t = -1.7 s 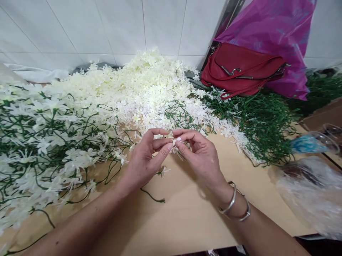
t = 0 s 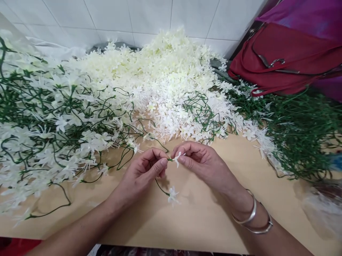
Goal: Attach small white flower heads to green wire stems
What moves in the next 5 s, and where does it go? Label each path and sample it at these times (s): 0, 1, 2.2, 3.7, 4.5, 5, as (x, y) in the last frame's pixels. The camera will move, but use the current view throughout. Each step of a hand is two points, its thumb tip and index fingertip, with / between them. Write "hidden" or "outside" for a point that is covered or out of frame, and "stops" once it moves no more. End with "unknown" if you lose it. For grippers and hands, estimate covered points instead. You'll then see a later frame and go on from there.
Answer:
green wire stem: hidden hidden hidden (153, 160) (177, 156) (181, 180)
right hand: (176, 158)/(177, 160) (168, 157)/(172, 161) (170, 159)/(172, 158) (165, 164)/(158, 156) (183, 151)/(175, 155) (176, 152)/(174, 156)

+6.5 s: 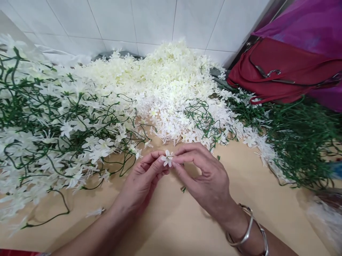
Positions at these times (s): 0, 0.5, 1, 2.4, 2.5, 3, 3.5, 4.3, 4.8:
green wire stem: (183, 188) (183, 188) (182, 168) (170, 175) (169, 176) (168, 176) (170, 176) (167, 182) (168, 180)
small white flower head: (167, 159) (177, 160) (199, 140) (188, 149) (186, 150) (183, 153) (177, 156) (180, 159) (179, 158)
left hand: (167, 158)/(168, 156) (169, 171)/(173, 162) (178, 189)/(189, 188) (177, 154)/(174, 156) (177, 155)/(174, 157) (177, 156)/(175, 160) (174, 155)/(174, 160) (177, 159)/(175, 165) (176, 158)/(175, 163)
right hand: (174, 161)/(173, 166) (176, 160)/(176, 155) (197, 140)/(202, 143) (185, 149)/(188, 149) (185, 150)/(188, 150) (180, 154)/(183, 153) (174, 156)/(180, 158) (178, 161)/(183, 161) (177, 160)/(181, 156)

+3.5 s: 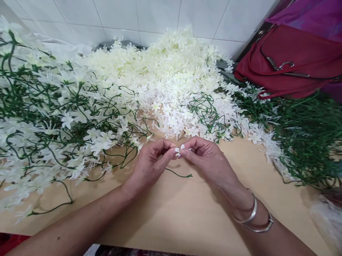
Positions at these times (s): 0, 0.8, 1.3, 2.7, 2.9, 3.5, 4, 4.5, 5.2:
green wire stem: (172, 171) (169, 177) (170, 174) (174, 179) stops
small white flower head: (180, 151) (183, 154) (182, 153) (188, 158) stops
small white flower head: hidden hidden hidden hidden hidden (182, 145) (174, 141) (180, 138) (186, 134)
left hand: (177, 149)/(176, 154) (179, 154)/(178, 160) (179, 152)/(178, 158) (177, 154)/(180, 149) (175, 150)/(178, 145) (181, 148)/(181, 146) (176, 140)/(172, 137) (175, 142)/(177, 137) (182, 134)/(185, 131)
right hand: (178, 150)/(183, 152) (181, 155)/(186, 155) (180, 154)/(184, 151) (208, 129)/(206, 127) (203, 133)/(200, 134) (184, 145)/(183, 149) (199, 135)/(194, 126) (202, 132)/(200, 136) (195, 138)/(193, 143)

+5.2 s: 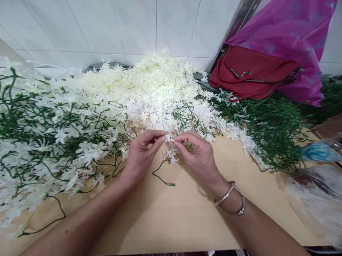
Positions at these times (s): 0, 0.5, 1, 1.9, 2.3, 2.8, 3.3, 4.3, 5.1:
green wire stem: (158, 176) (158, 176) (158, 176) (169, 161) (162, 167) (160, 168) (160, 169) (160, 171) (161, 174)
small white flower head: (174, 160) (174, 160) (174, 160) (174, 160) (179, 165) (177, 167) (176, 169) (173, 172) (174, 174)
small white flower head: (169, 138) (176, 141) (172, 140) (193, 129) (179, 139) (171, 148) (170, 147) (168, 148) (167, 152)
left hand: (166, 138)/(169, 135) (172, 146)/(176, 140) (172, 144)/(174, 139) (175, 185)/(171, 190) (167, 149)/(167, 154) (167, 147)/(164, 153) (167, 148)/(165, 155) (169, 150)/(167, 149) (167, 152)/(164, 156)
right hand: (177, 141)/(176, 144) (178, 141)/(179, 147) (174, 142)/(176, 147) (190, 129)/(195, 131) (180, 138)/(180, 140) (170, 146)/(174, 149) (169, 147)/(172, 150) (167, 149)/(172, 150) (164, 152)/(171, 155)

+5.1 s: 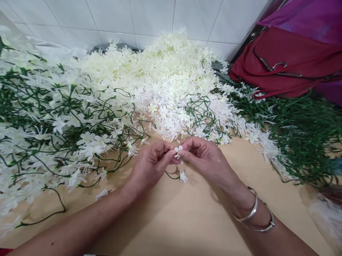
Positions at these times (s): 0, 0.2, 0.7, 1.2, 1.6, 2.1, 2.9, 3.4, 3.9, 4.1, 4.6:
small white flower head: hidden hidden hidden hidden hidden hidden hidden (181, 147) (176, 139) (180, 143) (177, 143)
left hand: (178, 151)/(174, 155) (180, 149)/(175, 153) (178, 148)/(175, 151) (177, 152)/(177, 161) (178, 153)/(177, 162) (179, 150)/(176, 163) (142, 137)/(155, 111) (180, 153)/(181, 146) (172, 141)/(167, 140) (179, 145)/(172, 143) (180, 143)/(173, 144)
right hand: (176, 151)/(182, 155) (176, 149)/(182, 152) (179, 148)/(183, 147) (179, 150)/(182, 150) (178, 150)/(181, 153) (178, 149)/(180, 149) (185, 147)/(186, 151) (183, 147)/(183, 146) (174, 151)/(172, 154) (192, 140)/(185, 143) (186, 144)/(183, 145)

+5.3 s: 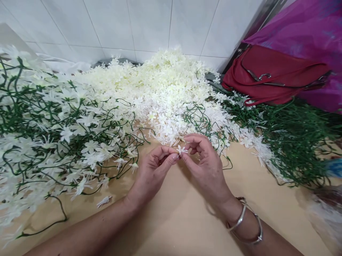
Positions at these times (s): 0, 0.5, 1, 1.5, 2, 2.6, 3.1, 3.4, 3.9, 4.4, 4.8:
small white flower head: (181, 151) (180, 151) (176, 155) (196, 138) (185, 149) (187, 148) (182, 151) (180, 153) (179, 155) stops
green wire stem: hidden hidden hidden hidden (154, 145) (175, 164) (176, 171) (176, 172) (176, 172) (180, 172) (176, 173)
left hand: (178, 154)/(178, 156) (159, 140)/(157, 130) (165, 147)/(169, 149) (164, 148)/(168, 145) (147, 141)/(155, 136) (176, 150)/(175, 153) (177, 153)/(176, 157) (175, 154)/(174, 158) (177, 156)/(175, 160) stops
right hand: (183, 151)/(182, 145) (183, 150)/(182, 153) (180, 155)/(179, 158) (198, 139)/(199, 140) (190, 148)/(187, 152) (186, 147)/(185, 149) (179, 151)/(182, 152) (178, 152)/(180, 154) (176, 154)/(181, 157) (180, 153)/(182, 153) (178, 154)/(181, 157)

